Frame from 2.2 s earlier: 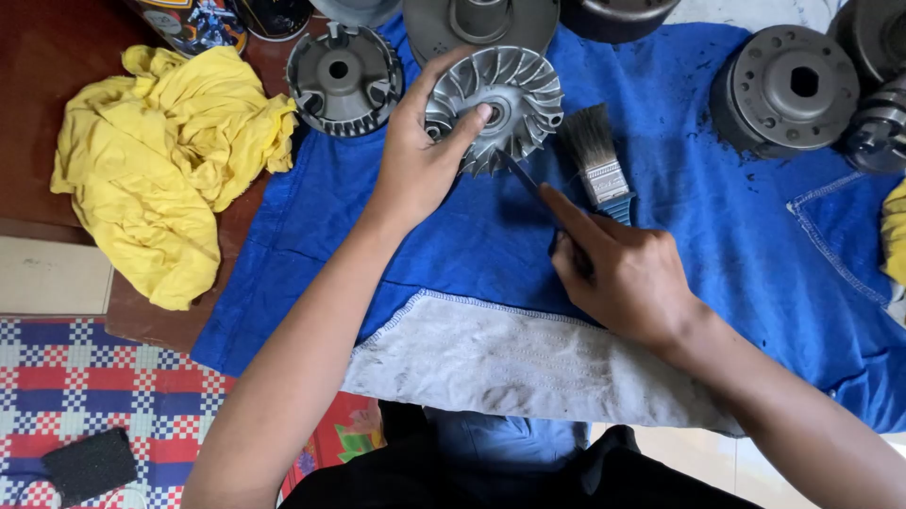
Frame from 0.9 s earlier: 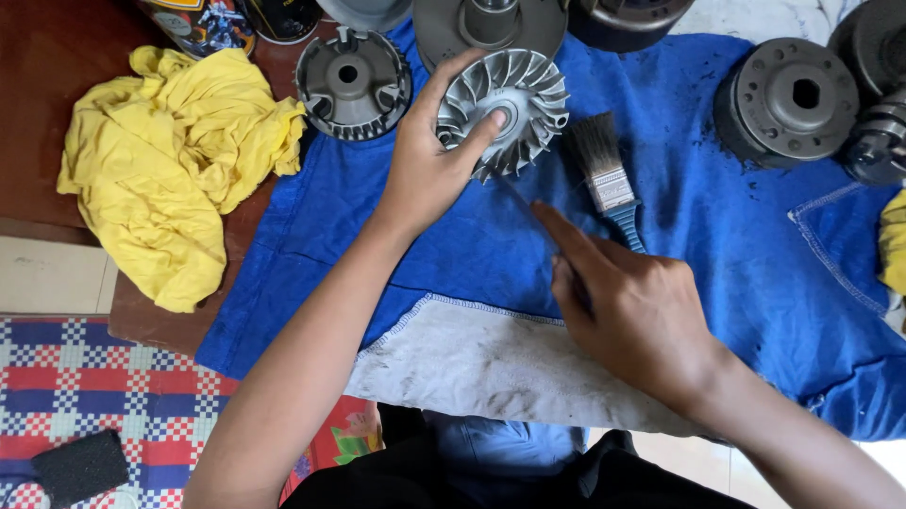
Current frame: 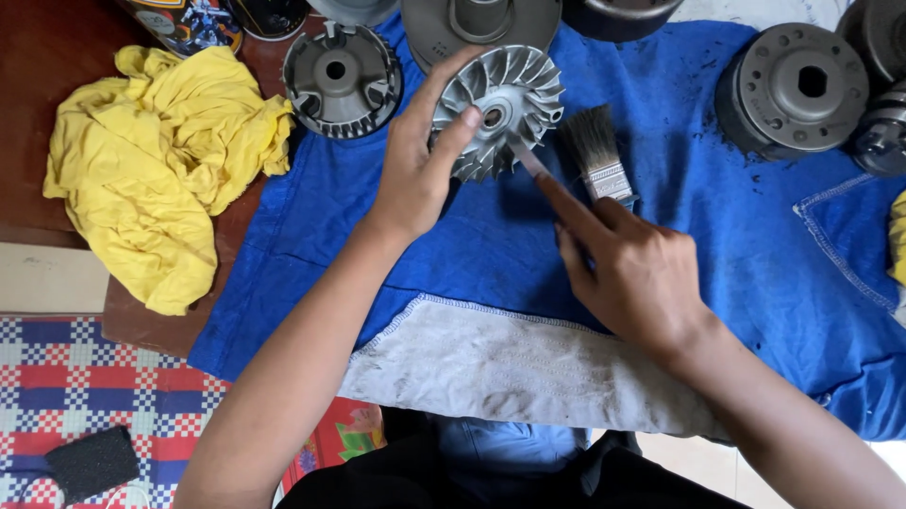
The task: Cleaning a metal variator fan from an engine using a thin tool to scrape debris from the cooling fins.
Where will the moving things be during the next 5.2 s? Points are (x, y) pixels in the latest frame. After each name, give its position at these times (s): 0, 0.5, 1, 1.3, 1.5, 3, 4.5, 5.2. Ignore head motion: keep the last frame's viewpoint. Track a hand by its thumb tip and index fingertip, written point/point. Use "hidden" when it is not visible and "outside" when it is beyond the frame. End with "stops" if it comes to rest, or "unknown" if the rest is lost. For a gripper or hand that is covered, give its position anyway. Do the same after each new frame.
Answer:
silver finned variator fan: (494, 113) (520, 123) (532, 128) (533, 127) (535, 128) (511, 134) (470, 127) (468, 125)
thin metal scraping knife: (535, 168) (544, 169) (549, 170) (547, 173) (542, 179) (561, 203) (511, 207) (513, 224)
left hand: (477, 120)/(486, 51) (486, 139)/(521, 60) (503, 148)/(544, 77) (512, 155)/(546, 80) (514, 157)/(546, 82) (544, 193)/(484, 56) (384, 112)/(424, 118) (385, 108)/(417, 105)
right hand: (575, 222)/(543, 165) (584, 230)/(560, 169) (589, 223)/(559, 164) (590, 229)/(563, 176) (585, 242)/(557, 185) (568, 230)/(560, 171) (549, 250)/(531, 209) (546, 255)/(534, 226)

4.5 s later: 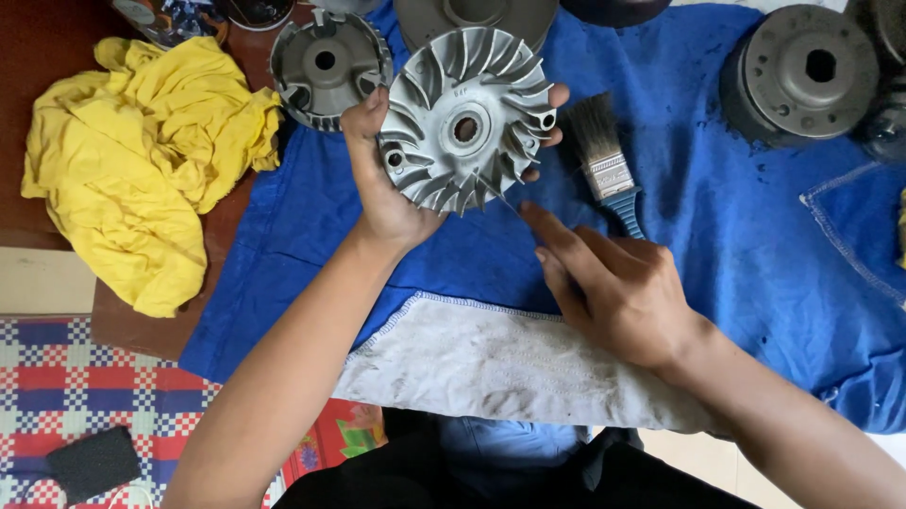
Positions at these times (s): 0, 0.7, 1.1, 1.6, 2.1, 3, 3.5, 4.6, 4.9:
silver finned variator fan: (466, 123) (464, 121) (452, 115) (452, 118) (450, 115) (449, 114) (459, 121) (433, 103) (441, 109)
thin metal scraping knife: (510, 205) (512, 223) (521, 213) (539, 194) (528, 192) (524, 174) (527, 170) (513, 185) (514, 182)
left hand: (377, 108)/(418, 114) (377, 104)/(411, 100) (361, 98)/(390, 85) (359, 96)/(393, 87) (353, 91)/(394, 80) (352, 91)/(393, 78) (361, 97)/(397, 88) (331, 85)/(389, 54) (343, 93)/(396, 66)
right hand: (550, 249)/(531, 208) (547, 254)/(534, 224) (552, 242)/(550, 220) (552, 237)/(557, 204) (562, 233)/(559, 212) (567, 229)/(555, 191) (568, 225)/(557, 183) (555, 239)/(540, 199) (554, 236)/(542, 196)

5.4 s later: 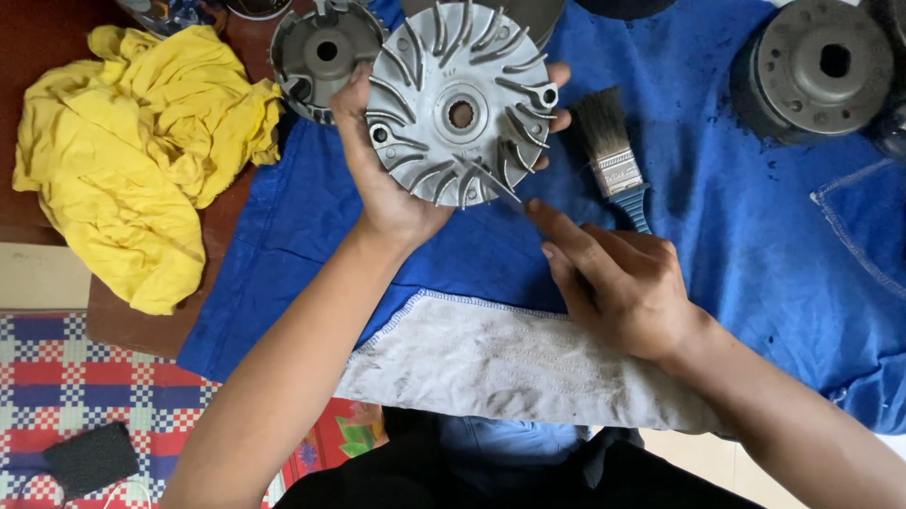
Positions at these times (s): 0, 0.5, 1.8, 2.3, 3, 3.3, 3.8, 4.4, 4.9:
silver finned variator fan: (460, 107) (471, 117) (504, 142) (500, 135) stops
thin metal scraping knife: (512, 195) (496, 226) (511, 216) (502, 209) (502, 208) (502, 221) (503, 212) stops
left hand: (365, 94)/(399, 71) (387, 100)/(416, 80) (423, 102)/(475, 121) (426, 115)/(476, 118) (433, 110)/(490, 137) (432, 112)/(493, 124) (426, 112)/(487, 119) (427, 111)/(489, 121) (457, 139)/(440, 102)
right hand: (552, 245)/(538, 206) (545, 261)/(518, 229) (549, 253)/(531, 218) (548, 251)/(530, 224) (545, 252)/(530, 222) (543, 254)/(527, 227) (545, 252)/(529, 219) stops

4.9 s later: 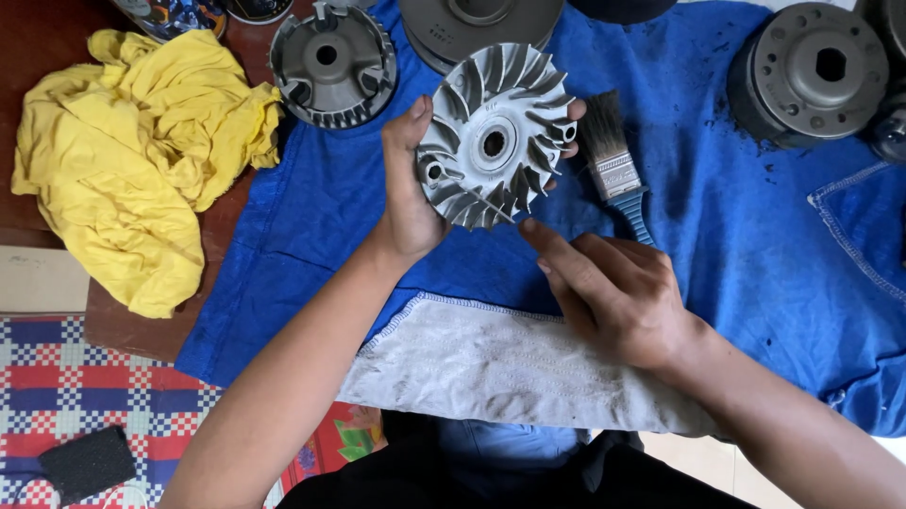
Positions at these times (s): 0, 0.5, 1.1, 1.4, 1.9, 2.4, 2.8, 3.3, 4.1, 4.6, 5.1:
silver finned variator fan: (494, 139) (492, 135) (494, 139) (493, 136) (497, 140) (513, 164) (523, 179) (525, 186) (517, 175) (507, 161) (504, 156)
thin metal scraping knife: (503, 213) (499, 215) (498, 221) (500, 217) (519, 196) (546, 189) (549, 192) (560, 190) (565, 157) (581, 136) (608, 115)
left hand: (456, 142)/(438, 106) (413, 119)/(464, 118) (443, 145)/(436, 115) (461, 143)/(430, 109) (421, 114)/(458, 147) (450, 133)/(457, 87) (461, 121)/(505, 147) (475, 124)/(540, 172) (457, 114)/(525, 142) (437, 112)/(477, 109) (426, 107)/(474, 111)
right hand: (546, 256)/(533, 220) (546, 257)/(529, 223) (541, 257)/(527, 224) (544, 258)/(529, 223) (559, 243)/(549, 209) (575, 219)/(574, 188) (588, 207)/(578, 177) (600, 205)/(586, 178) (612, 191)/(593, 158) (630, 179)/(614, 144) (643, 158)/(639, 118)

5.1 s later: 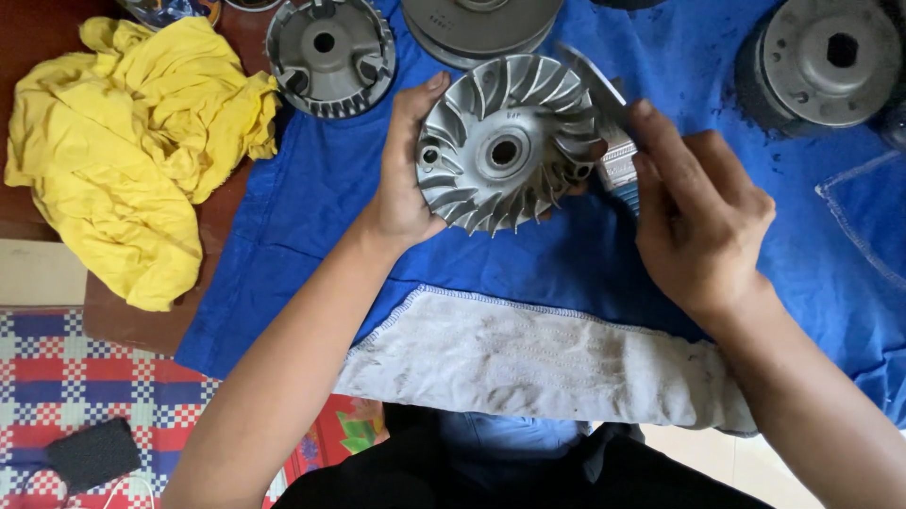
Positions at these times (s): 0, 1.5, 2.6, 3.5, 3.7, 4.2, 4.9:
silver finned variator fan: (505, 147) (457, 101) (452, 83) (456, 89) (449, 84) (440, 76) (444, 79)
thin metal scraping knife: (613, 105) (603, 93) (573, 112) (578, 123) (576, 128) (584, 121) (559, 140)
left hand: (426, 96)/(475, 100) (365, 88)/(393, 89) (350, 79)/(421, 22) (356, 78)/(409, 36) (353, 75)/(410, 14) (341, 60)/(405, 23) (347, 77)/(402, 31)
right hand: (648, 149)/(645, 108) (643, 150)/(632, 106) (616, 161)/(602, 116) (613, 164)/(604, 113) (614, 171)/(600, 128) (616, 167)/(606, 118) (603, 184)/(581, 138)

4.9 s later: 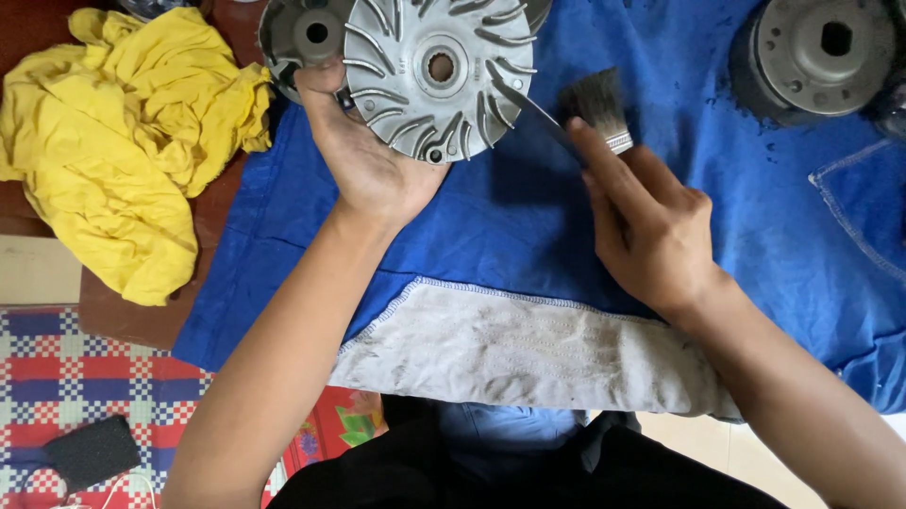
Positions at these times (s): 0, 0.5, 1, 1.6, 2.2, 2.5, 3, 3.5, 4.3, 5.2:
silver finned variator fan: (439, 65) (459, 68) (462, 82) (471, 83) (486, 91) (499, 107) (514, 89) (466, 79) (459, 59) (464, 60)
thin metal scraping knife: (555, 129) (536, 149) (507, 168) (482, 197) (569, 134) (642, 84) (678, 73) (616, 94) (534, 124) (519, 138)
left hand: (340, 63)/(396, 16) (361, 29)/outside (360, 46)/(426, 22) (362, 49)/(409, 20) (398, 55)/(451, 48) (421, 83)/(447, 98) (489, 112)/(467, 29) (467, 74)/(460, 33) (451, 52)/outside (454, 51)/outside
right hand: (600, 173)/(578, 126) (599, 178)/(555, 141) (574, 197)/(533, 163) (548, 218)/(511, 194) (613, 176)/(598, 126) (676, 139)/(674, 95) (687, 122)/(690, 74) (652, 137)/(643, 81) (596, 167)/(557, 126) (573, 183)/(535, 141)

